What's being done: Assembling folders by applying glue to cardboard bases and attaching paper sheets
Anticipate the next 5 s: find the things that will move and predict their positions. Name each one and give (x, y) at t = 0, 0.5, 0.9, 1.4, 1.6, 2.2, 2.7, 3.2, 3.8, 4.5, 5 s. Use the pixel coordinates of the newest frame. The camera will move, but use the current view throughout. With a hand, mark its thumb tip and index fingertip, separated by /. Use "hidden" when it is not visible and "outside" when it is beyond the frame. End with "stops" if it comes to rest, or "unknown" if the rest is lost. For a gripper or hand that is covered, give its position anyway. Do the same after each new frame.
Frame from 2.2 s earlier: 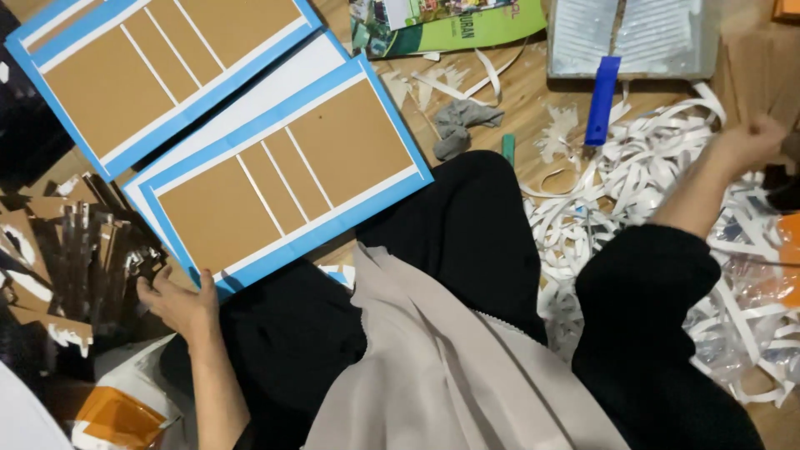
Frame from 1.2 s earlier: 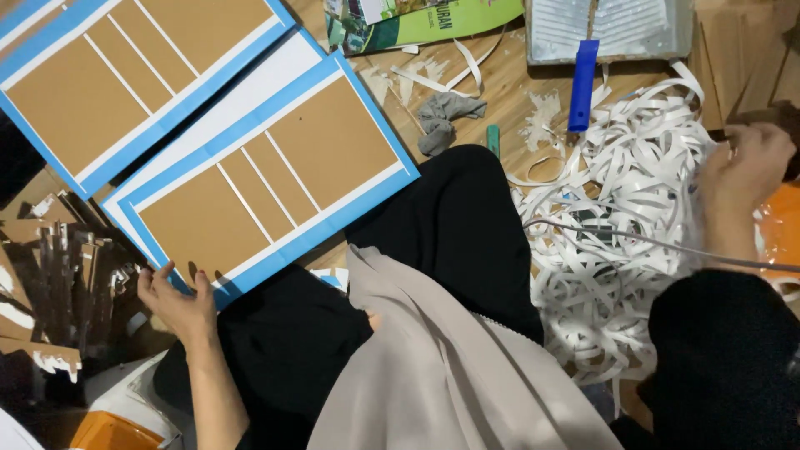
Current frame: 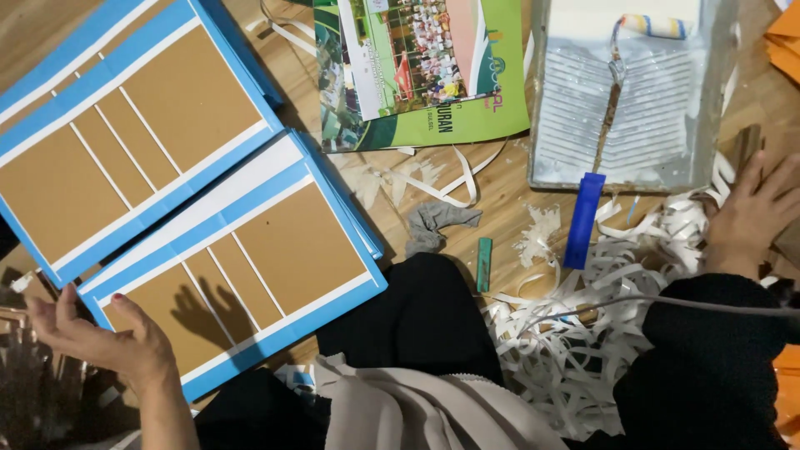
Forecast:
stack of green printed posters: (421, 63) (421, 63) (440, 57) (411, 82) (419, 79) (411, 86) (407, 81) (411, 91) (417, 88) (414, 94) (420, 96)
group photo sheet: (415, 48) (415, 48) (432, 45) (413, 67) (422, 63) (419, 74) (409, 63) (415, 73) (422, 70) (408, 71) (421, 76)
left hand: (112, 292)/(42, 297) (332, 187)/(336, 180) (370, 134)/(371, 141) (385, 201)/(396, 194) (392, 196)/(400, 194) (396, 214)/(396, 199) (391, 222)/(389, 196) (365, 221)/(360, 198) (388, 216)/(395, 222) (291, 98)/(294, 100) (335, 109)/(300, 109)
right hand: (709, 204)/(765, 152) (666, 175)/(661, 170) (534, 193)/(557, 176) (732, 221)/(727, 235) (706, 255)/(708, 248) (590, 227)/(590, 217) (572, 161)/(574, 156) (534, 133)/(552, 136) (548, 131)/(561, 109) (436, 135)/(443, 117) (513, 166)/(515, 170)

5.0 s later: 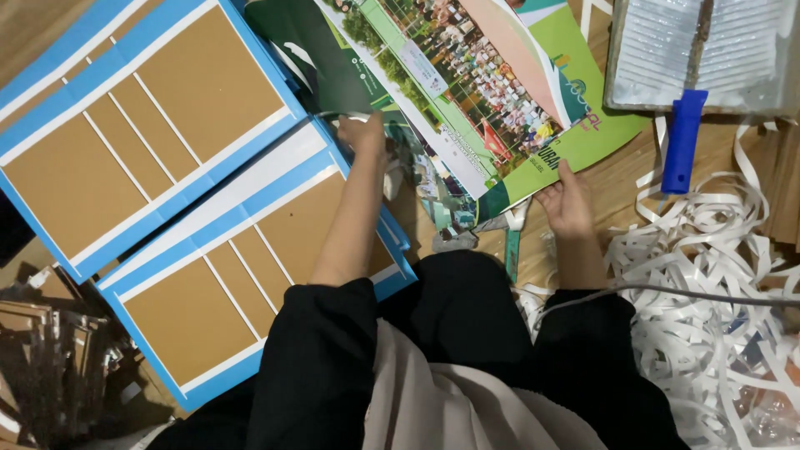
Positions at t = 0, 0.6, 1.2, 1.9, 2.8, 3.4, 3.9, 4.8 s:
glue roller with blue handle: (695, 69) (695, 69) (695, 69) (695, 69) (695, 69) (723, 63) (716, 134) (649, 166)
stack of green printed posters: (462, 94) (474, 98) (482, 94) (440, 104) (455, 129) (438, 99) stops
group photo sheet: (462, 72) (473, 73) (482, 66) (457, 81) (480, 118) (468, 80) (459, 73) (459, 73)
grey rag: (455, 241) (455, 241) (455, 241) (455, 241) (545, 280) stops
green box cutter: (511, 255) (511, 255) (511, 255) (511, 255) (582, 291) stops
left hand: (380, 113)/(342, 114) (376, 103)/(390, 103) (370, 32)/(364, 43) (384, 116)/(344, 79) (522, 268)/(500, 261) (483, 215)/(484, 190) (453, 185)/(464, 176) (451, 216)/(454, 199)
right hand: (570, 168)/(570, 171) (569, 174)/(574, 173) (564, 175)/(561, 181) (546, 177)/(530, 187) (610, 286)/(603, 265) (698, 145)/(728, 108) (722, 233)/(746, 172) (721, 286)/(725, 224)

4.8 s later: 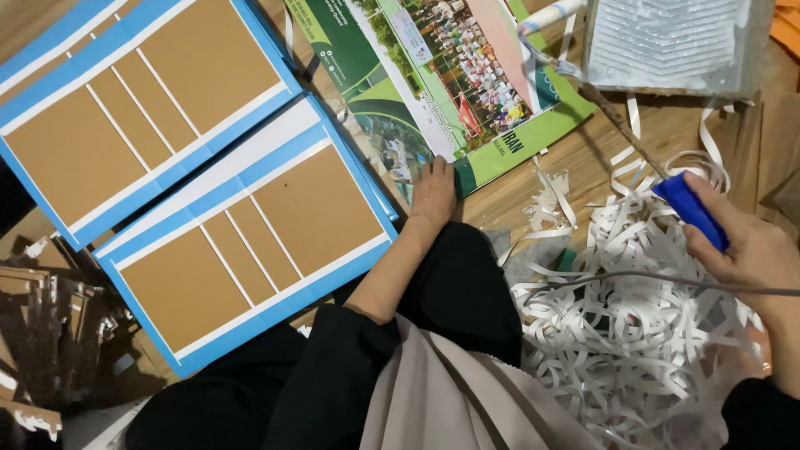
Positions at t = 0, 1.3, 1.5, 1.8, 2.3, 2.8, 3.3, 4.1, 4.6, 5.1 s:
glue roller with blue handle: (625, 135) (484, 110) (491, 113) (497, 108) (538, 6) (571, 81) (563, 160) outside (597, 187) outside
left hand: (444, 189)/(447, 173) (540, 158)/(535, 166) (551, 167)/(547, 165) (559, 172)/(556, 172) (601, 303)/(606, 280) (581, 391)/(604, 393) (432, 174)/(441, 152) (435, 172)/(441, 158) (435, 171)/(443, 155) (437, 178)/(443, 157)
right hand: (686, 231)/(690, 177) outside/(799, 265) (550, 215)/(538, 206) (466, 124)/(477, 113) outside (548, 68)/(541, 56) (561, 159)/(542, 132) outside (588, 179)/(568, 147) outside

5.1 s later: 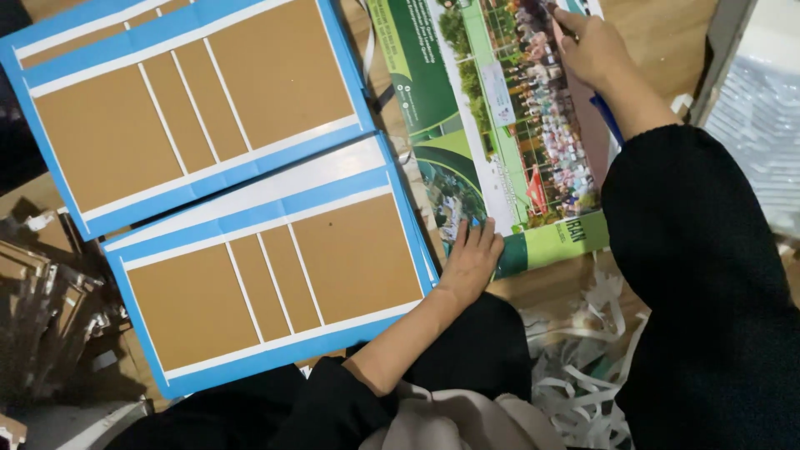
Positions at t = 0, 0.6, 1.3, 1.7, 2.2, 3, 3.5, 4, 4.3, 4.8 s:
glue roller with blue handle: (572, 44) (561, 156) (508, 99) (521, 82) (574, 128) (546, 230) (544, 262) (548, 315) (570, 358) (569, 348)
left hand: (486, 257)/(497, 236) (491, 253)/(499, 238) (489, 248)/(495, 241) (494, 246)/(500, 233) (491, 254)/(499, 237) (490, 252)/(499, 239) (471, 265)/(473, 253) (460, 256)/(470, 244) (459, 254)/(469, 243) (468, 246)/(490, 224)
right hand: (567, 39)/(558, 12) (559, 162)/(541, 131) (508, 106)/(492, 74) (523, 93)/(508, 61) (569, 133)/(560, 99) (548, 240)/(531, 211) (552, 284)/(533, 248) (555, 345)/(540, 305) (577, 384)/(565, 343) (567, 370)/(565, 330)

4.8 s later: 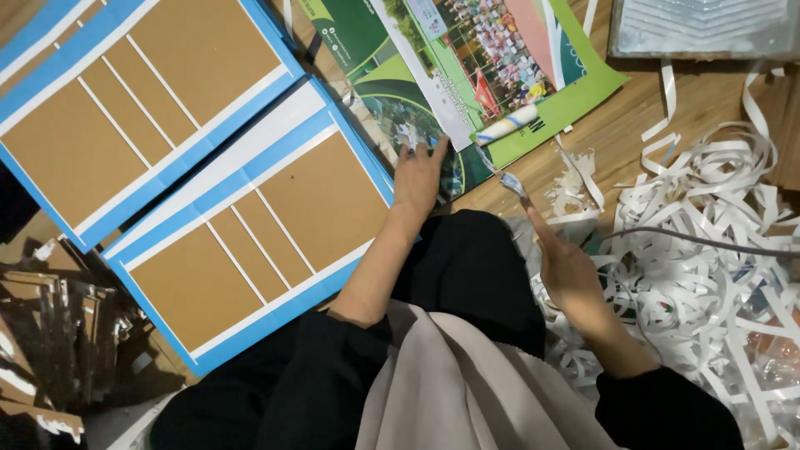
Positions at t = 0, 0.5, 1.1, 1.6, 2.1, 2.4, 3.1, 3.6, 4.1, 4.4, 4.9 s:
glue roller with blue handle: (538, 222) (539, 180) (560, 140) (524, 31) outside (550, 78) (481, 141) outside (500, 191) (477, 162) (542, 228)
left hand: (429, 165)/(443, 135) (435, 161)/(445, 140) (432, 168)/(444, 143) (435, 166)/(443, 143) (438, 172)/(447, 142) (434, 162)/(444, 140) (435, 171)/(443, 147) (438, 189)/(434, 162) (424, 178)/(425, 155) (419, 176)/(410, 136) (416, 154)/(403, 126)
right hand: (541, 244)/(530, 207) (538, 204)/(529, 169) (558, 161)/(549, 126) (527, 53)/(520, 22) outside (556, 105)/(544, 75) (495, 166)/(472, 133) (381, 6)/outside (518, 218)/(497, 181) (487, 178)/(463, 150) (555, 251)/(532, 217)

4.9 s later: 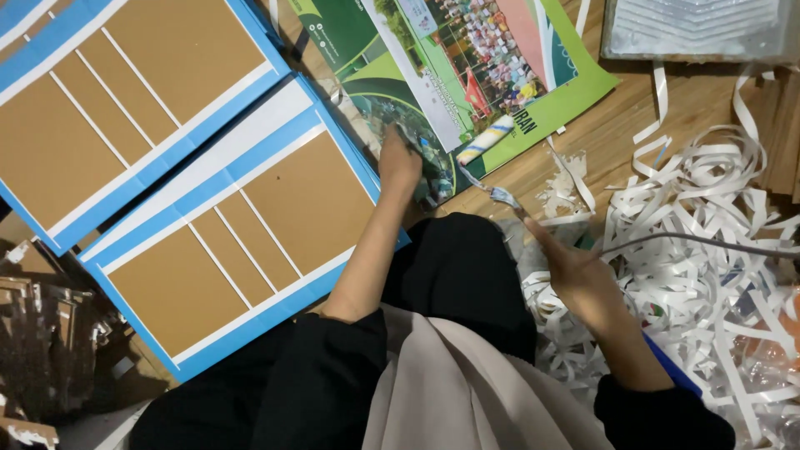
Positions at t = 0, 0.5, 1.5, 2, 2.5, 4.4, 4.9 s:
glue roller with blue handle: (538, 231) (656, 82) (659, 69) (659, 69) hidden hidden hidden
group photo sheet: (472, 53) (472, 53) (346, 14) outside (248, 114) (330, 141) (360, 35)
left hand: (409, 152)/(395, 123) (448, 137)/(433, 129) (388, 112)/(388, 110) (196, 113)/(184, 111) outside (112, 269)/(121, 281) (121, 144)/(113, 146)
right hand: (550, 255)/(527, 220) (638, 97)/(653, 84) unknown

